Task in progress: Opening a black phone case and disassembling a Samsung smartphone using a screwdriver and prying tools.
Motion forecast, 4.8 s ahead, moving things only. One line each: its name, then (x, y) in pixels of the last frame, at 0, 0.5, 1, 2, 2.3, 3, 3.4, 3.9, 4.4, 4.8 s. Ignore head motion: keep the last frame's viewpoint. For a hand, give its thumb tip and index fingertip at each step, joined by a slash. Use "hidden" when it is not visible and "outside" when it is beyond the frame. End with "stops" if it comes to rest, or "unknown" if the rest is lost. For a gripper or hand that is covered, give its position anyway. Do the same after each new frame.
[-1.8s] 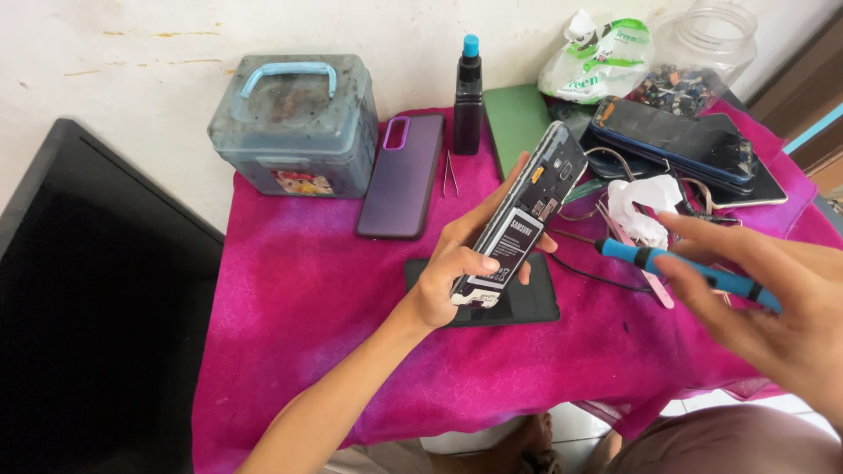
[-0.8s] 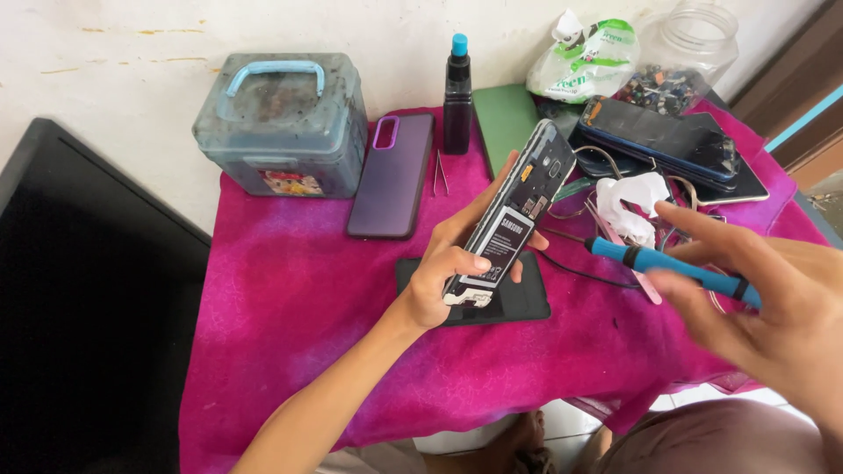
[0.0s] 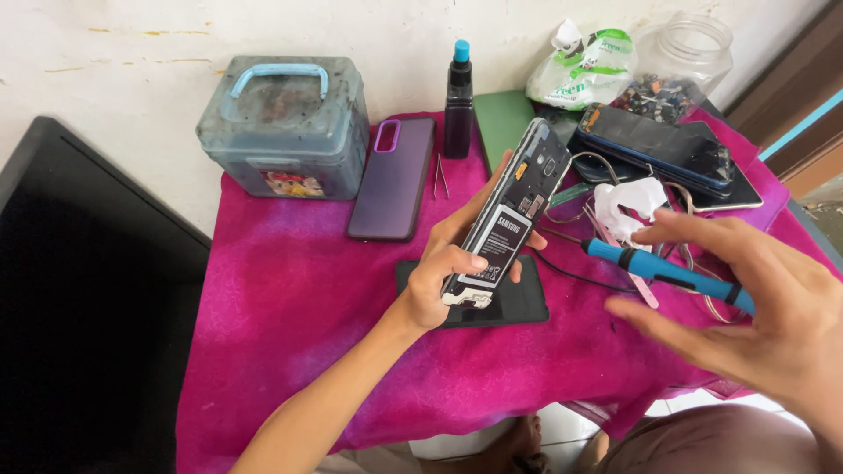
Samsung smartphone with exposed battery: (510, 213) (510, 213) (513, 216) (528, 227) (527, 224) (527, 223) (524, 220) (521, 219) (495, 237) (495, 234)
blue and black screwdriver: (651, 267) (651, 265) (653, 268) (667, 279) (664, 281) (670, 280) (662, 285) (659, 284) (670, 242) (650, 271)
left hand: (480, 264)/(514, 161) (480, 268)/(515, 161) (484, 270)/(518, 164) (495, 288)/(533, 178) (493, 283)/(531, 176) (494, 283)/(531, 172) (489, 281)/(527, 170) (490, 279)/(523, 168) (520, 294)/(535, 207) (504, 278)/(531, 206)
right hand: (610, 308)/(659, 225) (637, 291)/(664, 214) (655, 296)/(657, 222) (669, 289)/(655, 239) (654, 309)/(645, 264) (677, 295)/(658, 248) (657, 316)/(649, 261) (641, 310)/(642, 265) (663, 266)/(659, 230) (639, 290)/(637, 261)

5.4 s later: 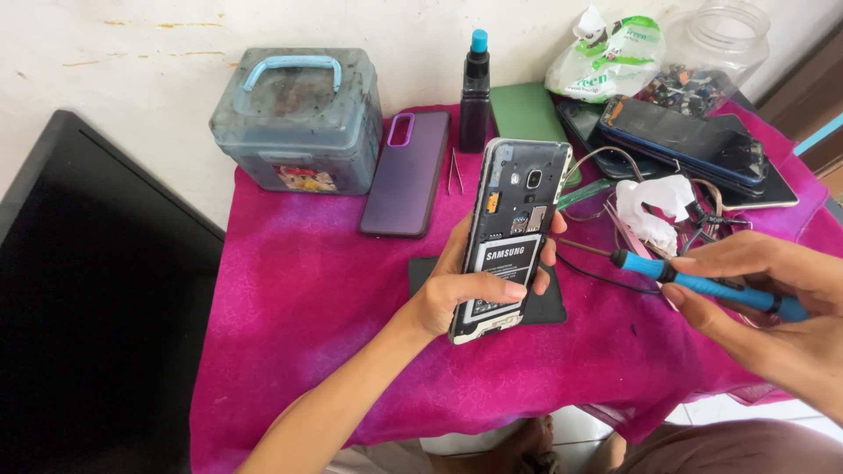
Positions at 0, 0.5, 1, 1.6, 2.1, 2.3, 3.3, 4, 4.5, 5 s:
Samsung smartphone with exposed battery: (511, 240) (513, 243) (527, 254) (533, 260) stops
blue and black screwdriver: (682, 276) (683, 278) (677, 292) (673, 297) (676, 304) stops
left hand: (519, 292)/(552, 214) (521, 295)/(553, 222) (539, 311)/(561, 228) (546, 320)/(568, 237) (546, 323)/(567, 241) stops
right hand: (667, 301)/(672, 267) (668, 308)/(672, 271) (658, 325)/(683, 269) (653, 322)/(669, 263) (654, 320)/(662, 277) (654, 326)/(661, 286) (649, 316)/(654, 295) (664, 319)/(665, 295) (656, 312)/(660, 293) (657, 314)/(662, 297)

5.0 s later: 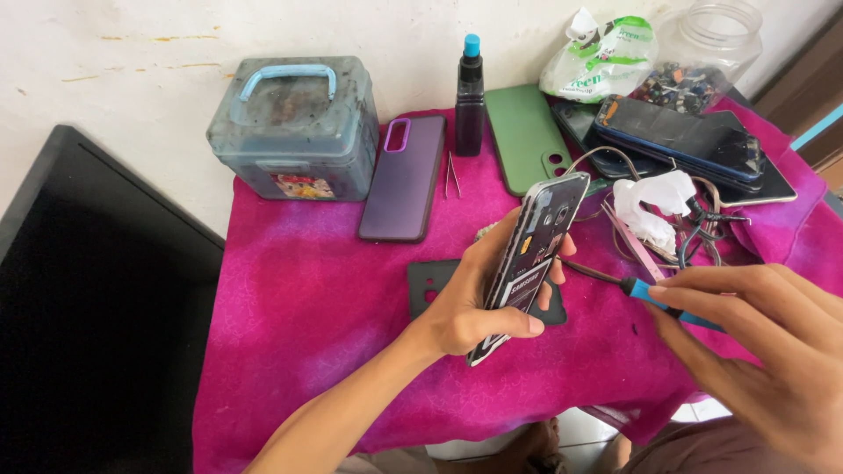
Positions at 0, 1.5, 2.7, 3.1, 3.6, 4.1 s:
right hand: (652, 311)/(657, 294) (633, 317)/(650, 288) (637, 319)/(648, 303) (635, 320)/(644, 306) (644, 322)/(654, 311) (655, 313)/(670, 296)

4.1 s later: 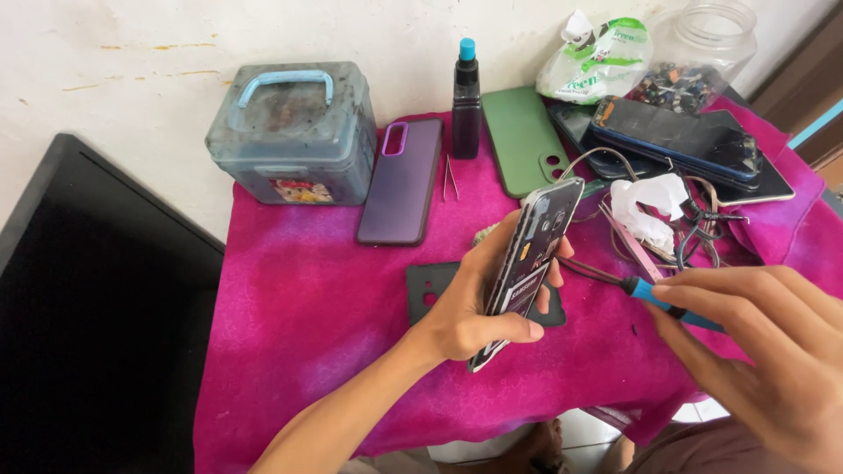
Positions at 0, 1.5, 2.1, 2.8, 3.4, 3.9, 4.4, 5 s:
Samsung smartphone with exposed battery: (528, 271) (528, 274) (517, 267) (504, 262) (501, 260) (502, 265) stops
blue and black screwdriver: (672, 304) (618, 269) (559, 288) (647, 172) (621, 209) (700, 194) (672, 239) (667, 250)
left hand: (544, 333)/(562, 241) (542, 329)/(557, 227) (536, 316)/(540, 217) (509, 301)/(548, 222) (507, 297)/(540, 219) (509, 305)/(541, 239) (513, 309)/(545, 235) (516, 310)/(547, 237)
right hand: (649, 311)/(663, 293) (558, 268)/(562, 267) (544, 265)/(551, 256) (647, 183)/(643, 145) (662, 206)/(590, 180) (736, 203)/(688, 182) (653, 249)/(653, 230) (639, 258)/(643, 241)

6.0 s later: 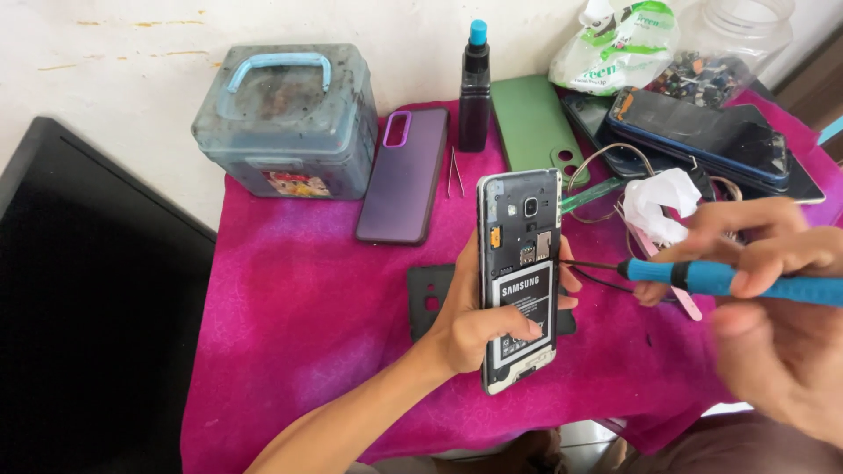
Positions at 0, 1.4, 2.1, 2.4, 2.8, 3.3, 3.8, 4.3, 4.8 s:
blue and black screwdriver: (705, 278) (705, 271) (704, 278) (711, 272) (708, 277) (715, 300) (712, 264) (647, 280) (662, 260)
left hand: (534, 326)/(548, 233) (539, 330)/(555, 240) (538, 330)/(552, 236) (539, 330)/(556, 238) (542, 331)/(555, 236) (540, 334)/(559, 242) (539, 326)/(545, 233) (531, 326)/(540, 163) (533, 323)/(536, 164)
right hand: (734, 311)/(740, 287) (734, 290)/(721, 215) (711, 309)/(754, 221) (734, 295)/(749, 194) (723, 307)/(774, 205) (709, 334)/(723, 277) (739, 271)/(709, 262) (639, 306)/(619, 256) (652, 273)/(641, 230)

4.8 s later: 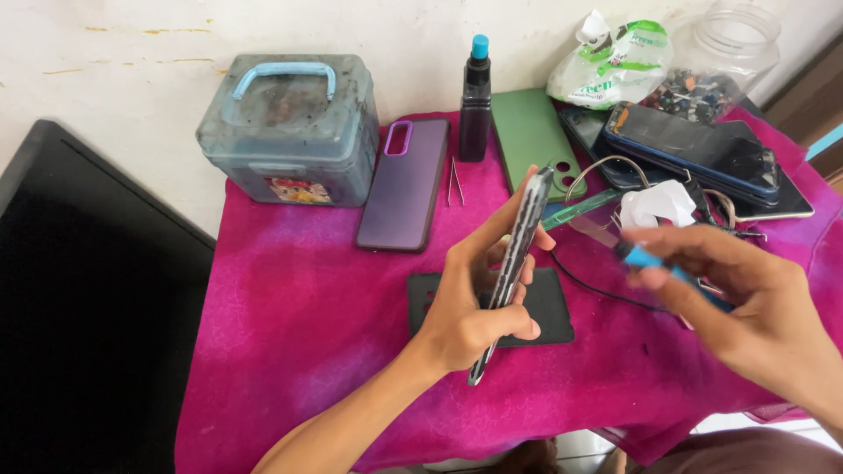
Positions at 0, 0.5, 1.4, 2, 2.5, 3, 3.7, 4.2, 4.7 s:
Samsung smartphone with exposed battery: (512, 274) (525, 285) (529, 285) (526, 288) (521, 285) (508, 277) (518, 279) (521, 284) (533, 297)
blue and black screwdriver: (656, 267) (647, 289) (625, 275) (599, 287) (617, 248) (632, 226) (665, 259) (678, 269) (696, 284)
left hand: (532, 326)/(535, 174) (543, 339)/(567, 248) (544, 337)/(544, 185) (552, 331)/(528, 174) (537, 325)/(563, 233) (517, 320)/(554, 234) (517, 321)/(570, 246) (522, 329)/(572, 251) (541, 348)/(581, 281)
right hand: (646, 280)/(635, 238) (567, 289)/(565, 277) (554, 271)/(551, 273) (546, 274)/(554, 271) (560, 251)/(567, 262) (628, 226)/(598, 200) (655, 277)/(664, 247) (659, 287)/(662, 253) (681, 295)/(671, 269)

